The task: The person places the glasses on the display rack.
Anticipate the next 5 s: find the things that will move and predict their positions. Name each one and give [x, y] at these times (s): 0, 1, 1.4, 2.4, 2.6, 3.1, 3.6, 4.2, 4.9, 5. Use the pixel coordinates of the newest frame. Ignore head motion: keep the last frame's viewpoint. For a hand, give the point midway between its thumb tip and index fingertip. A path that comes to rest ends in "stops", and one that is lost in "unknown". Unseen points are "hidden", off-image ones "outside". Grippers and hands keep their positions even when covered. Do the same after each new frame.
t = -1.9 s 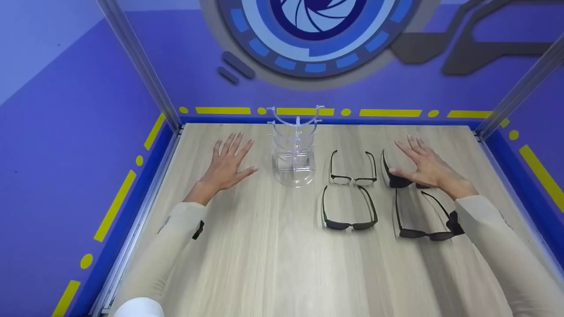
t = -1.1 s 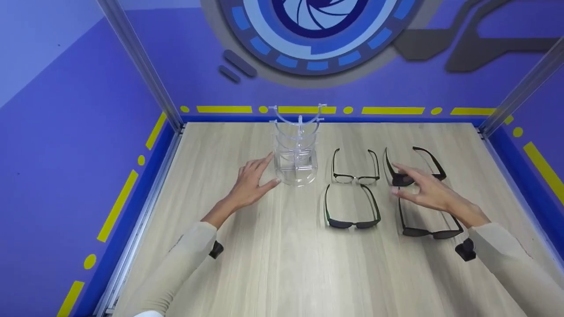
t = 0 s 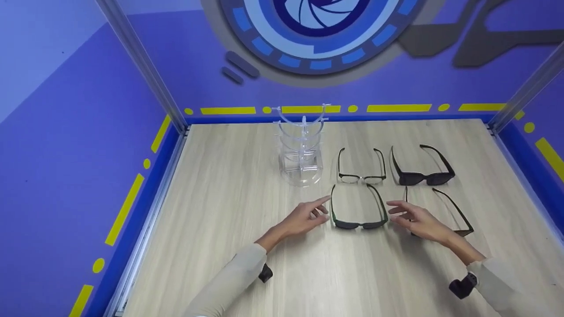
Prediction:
dark green-framed sunglasses: [360, 225] [362, 227] [360, 230] [345, 234] [343, 234] [334, 235] [328, 233] [317, 221] [312, 195] [312, 193]
left hand: [331, 209] [341, 213] [340, 215] [324, 216] [321, 215] [315, 215] [307, 214] [295, 206] [290, 185] [289, 183]
right hand: [391, 213] [391, 217] [389, 219] [376, 219] [374, 221] [367, 223] [359, 220] [348, 209] [343, 185] [342, 183]

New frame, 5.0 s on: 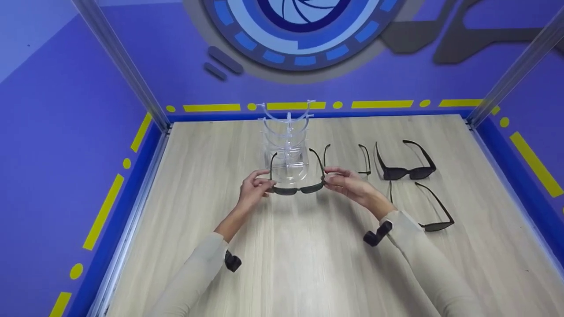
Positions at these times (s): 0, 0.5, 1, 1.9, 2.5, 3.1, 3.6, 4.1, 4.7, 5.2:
dark green-framed sunglasses: [298, 189] [296, 180] [296, 171] [288, 164] stops
left hand: [275, 180] [273, 173] [271, 166] [267, 160] [267, 160] [268, 158] [267, 159] [264, 165] [274, 184] [288, 195]
right hand: [328, 179] [325, 171] [324, 162] [317, 159] [315, 160] [314, 160] [313, 161] [319, 162] [325, 175] [349, 181]

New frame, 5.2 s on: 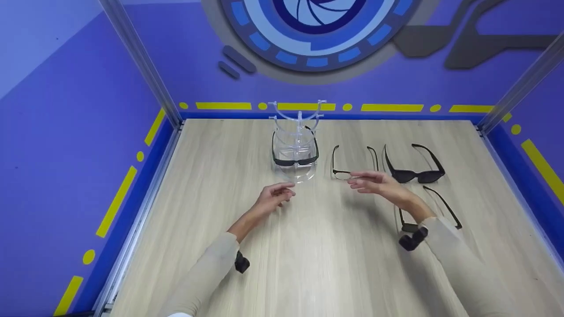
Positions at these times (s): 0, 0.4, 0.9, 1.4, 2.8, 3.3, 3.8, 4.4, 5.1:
thin-framed black sunglasses: [428, 228] [428, 228] [428, 228] [428, 228] [425, 235] [416, 235] [400, 234] [376, 233] [355, 229]
left hand: [296, 193] [310, 199] [337, 208] [370, 217] [401, 224] [392, 218] [375, 216] [351, 218] [332, 214]
right hand: [357, 182] [397, 182] [446, 192] [467, 205] [455, 227] [446, 227] [431, 224] [405, 221] [382, 217]

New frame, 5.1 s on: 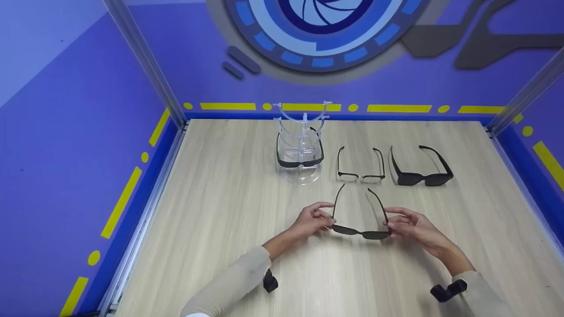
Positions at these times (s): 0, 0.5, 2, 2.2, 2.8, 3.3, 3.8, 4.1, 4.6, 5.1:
thin-framed black sunglasses: [360, 232] [353, 231] [330, 219] [328, 216] [320, 203] [315, 195] [313, 188] [313, 183] [312, 174] [311, 167]
left hand: [337, 217] [328, 217] [305, 207] [303, 206] [295, 193] [290, 185] [287, 179] [287, 176] [286, 167] [285, 160]
right hand: [389, 221] [381, 217] [357, 202] [355, 200] [349, 187] [344, 179] [341, 172] [341, 167] [341, 160] [339, 154]

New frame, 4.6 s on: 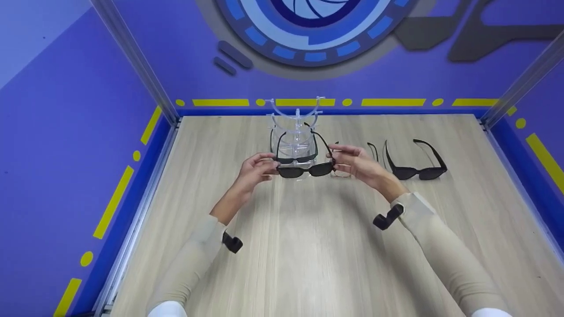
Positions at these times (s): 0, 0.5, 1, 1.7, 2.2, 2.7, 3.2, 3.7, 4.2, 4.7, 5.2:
thin-framed black sunglasses: [306, 170] [304, 163] [302, 157] [298, 149] stops
left hand: [279, 164] [278, 157] [278, 150] [275, 143] [275, 141] [276, 141] [275, 140] [275, 140] [275, 141] [271, 142] [266, 154]
right hand: [334, 156] [332, 150] [331, 146] [328, 140] [326, 142] [326, 143] [323, 143] [322, 143] [323, 144] [328, 145] [333, 158]

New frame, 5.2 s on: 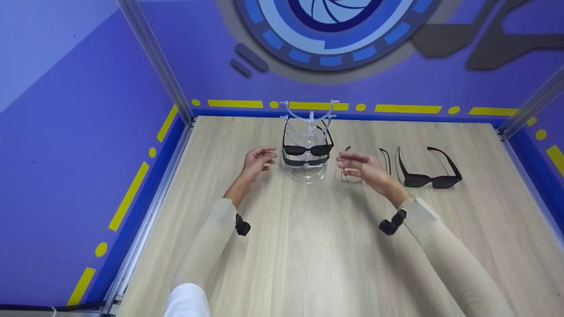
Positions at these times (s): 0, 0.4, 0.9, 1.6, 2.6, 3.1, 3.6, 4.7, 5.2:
left hand: [278, 155] [285, 170] [306, 181] [351, 198] [401, 197] [409, 187] [408, 186] [409, 188] [409, 183]
right hand: [345, 162] [365, 176] [403, 182] [459, 188] [470, 184] [468, 177] [460, 179] [461, 186] [468, 187]

